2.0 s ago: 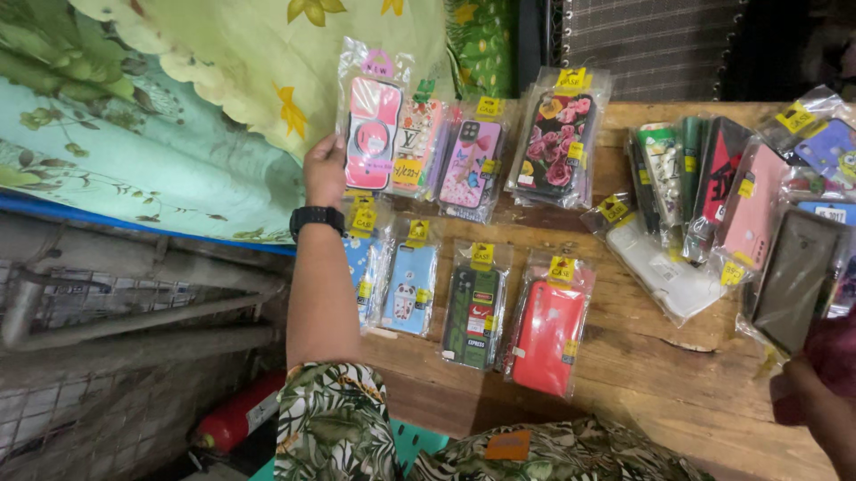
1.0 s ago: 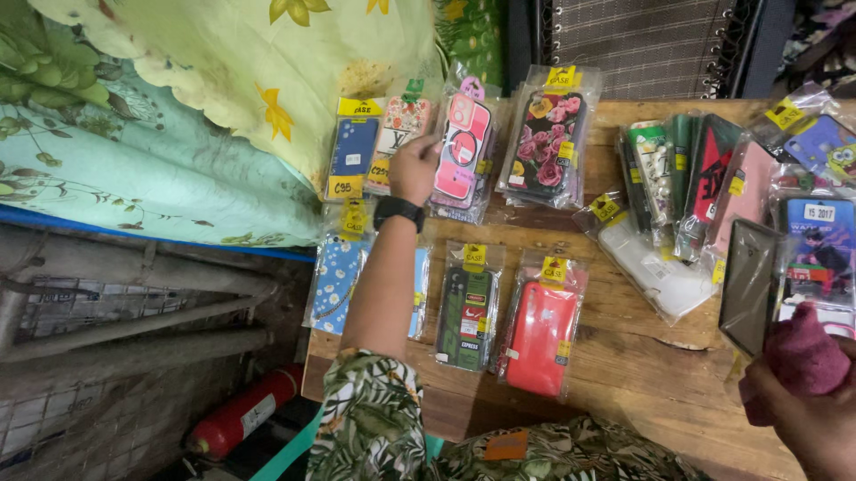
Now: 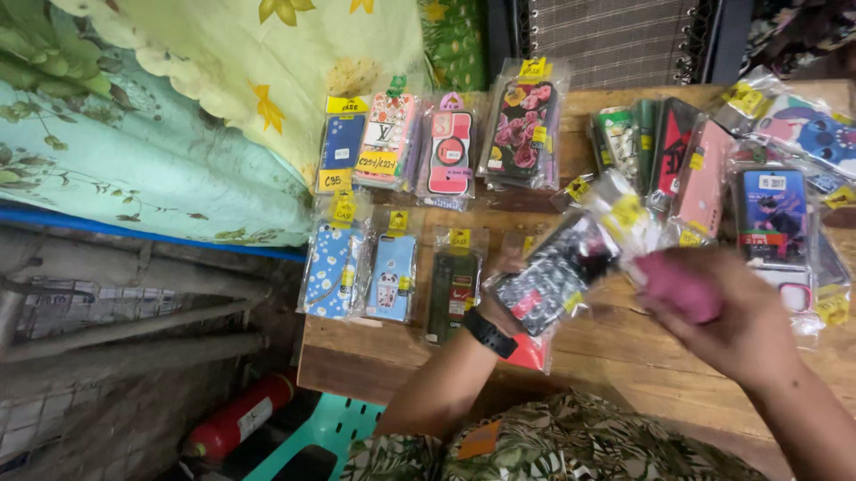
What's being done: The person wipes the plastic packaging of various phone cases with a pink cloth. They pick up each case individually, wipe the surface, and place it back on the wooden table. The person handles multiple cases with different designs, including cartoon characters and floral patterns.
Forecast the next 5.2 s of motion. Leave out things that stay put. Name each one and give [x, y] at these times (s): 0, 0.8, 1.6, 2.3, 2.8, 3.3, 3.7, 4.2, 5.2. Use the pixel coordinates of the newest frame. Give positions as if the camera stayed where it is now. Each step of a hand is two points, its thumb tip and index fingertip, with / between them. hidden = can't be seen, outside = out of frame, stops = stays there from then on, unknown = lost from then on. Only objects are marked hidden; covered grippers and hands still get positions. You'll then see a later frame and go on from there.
pink cloth: [679, 287] [510, 312] [611, 266] [654, 274] [598, 320] [627, 322] [653, 347] [623, 348] [624, 337]
packaged black patterned phone case with red stripe: [559, 271] [575, 250] [566, 301] [594, 305] [561, 271] [546, 275] [605, 292] [584, 319] [576, 284]
packaged red phone case: [531, 345] [531, 345] [531, 345] [531, 345] [531, 345] [531, 345] [531, 345] [518, 302] [524, 303]
left hand: [518, 256]/[574, 238] [508, 260]/[547, 257] [542, 322]/[575, 280] [582, 334]/[588, 310] [551, 294]/[556, 278] [540, 293]/[543, 281] [570, 331]/[556, 298] [548, 362]/[545, 306] [508, 296]/[500, 272]
right hand: [645, 305]/[672, 263] [518, 338]/[509, 289] [627, 242]/[637, 201] [662, 231]/[659, 223] [571, 300]/[576, 274] [612, 308]/[617, 293] [632, 328]/[643, 302] [610, 354]/[625, 334] [607, 323]/[618, 298]

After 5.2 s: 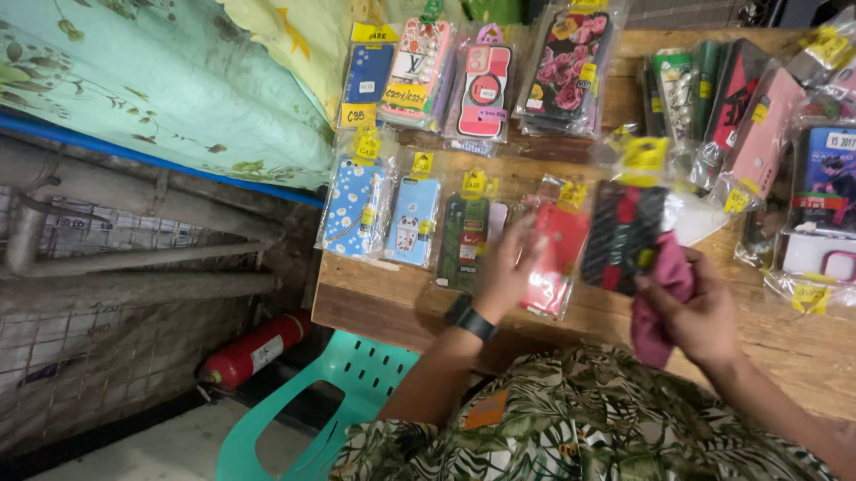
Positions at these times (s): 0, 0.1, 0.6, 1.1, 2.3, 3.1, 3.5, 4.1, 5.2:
pink cloth: [661, 297] [673, 306] [627, 318] [616, 305] [758, 204] [704, 241] [641, 239] [720, 210] [758, 235]
packaged black patterned phone case with red stripe: [622, 235] [635, 248] [597, 273] [582, 261] [604, 268] [625, 252] stops
pale pink phone case in pink-topped packet: hidden hidden hidden [795, 167] [797, 158] [686, 234] [667, 204] [668, 271] [675, 258]
packaged red phone case: [555, 255] [548, 257] [548, 257] [534, 250] [562, 251] stops
left hand: [540, 245]/[533, 220] [516, 242]/[503, 215] [487, 261]/[459, 226] [515, 258]/[495, 227] [596, 291]/[597, 257] [677, 226]/[709, 205] [631, 221]/[675, 216] [670, 246]/[697, 211] [676, 289]/[661, 259]
right hand: [645, 281]/[660, 256] [657, 293]/[676, 270] [612, 308]/[624, 286] [599, 291]/[610, 276] [755, 217]/[776, 201] [686, 241]/[716, 217] [650, 271]/[648, 215] [727, 201]/[717, 183] [740, 211]/[759, 197]

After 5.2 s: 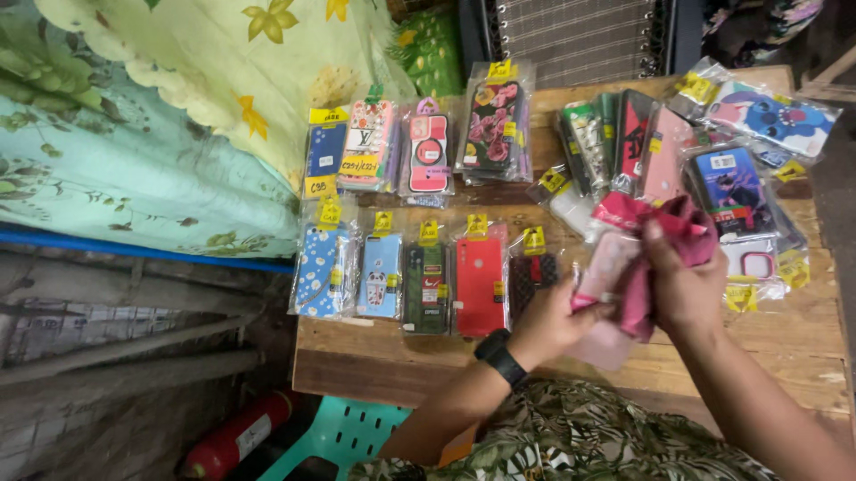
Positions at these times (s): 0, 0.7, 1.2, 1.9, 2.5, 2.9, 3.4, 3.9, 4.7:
pink cloth: [669, 247] [607, 266] [655, 254] [611, 318] [604, 313] [601, 313] [624, 317] [628, 326] [711, 184]
pale pink phone case in pink-topped packet: [610, 277] [585, 200] [476, 180] [559, 277] [552, 273] [551, 272] [470, 256] [426, 288] [434, 280]
left hand: [612, 304]/[597, 279] [579, 233]/[568, 209] [491, 208]/[482, 193] [514, 283]/[488, 254] [518, 287]/[512, 281] [535, 298]/[534, 287] [447, 275]/[454, 267] [414, 306]/[398, 290] [466, 281]/[456, 256]
right hand: [649, 229]/[663, 215] [572, 263]/[592, 220] [627, 261]/[651, 226] [587, 317]/[599, 277] [583, 315]/[597, 273] [578, 317]/[589, 281] [602, 313]/[613, 295] [607, 332]/[616, 316] [659, 230]/[740, 166]

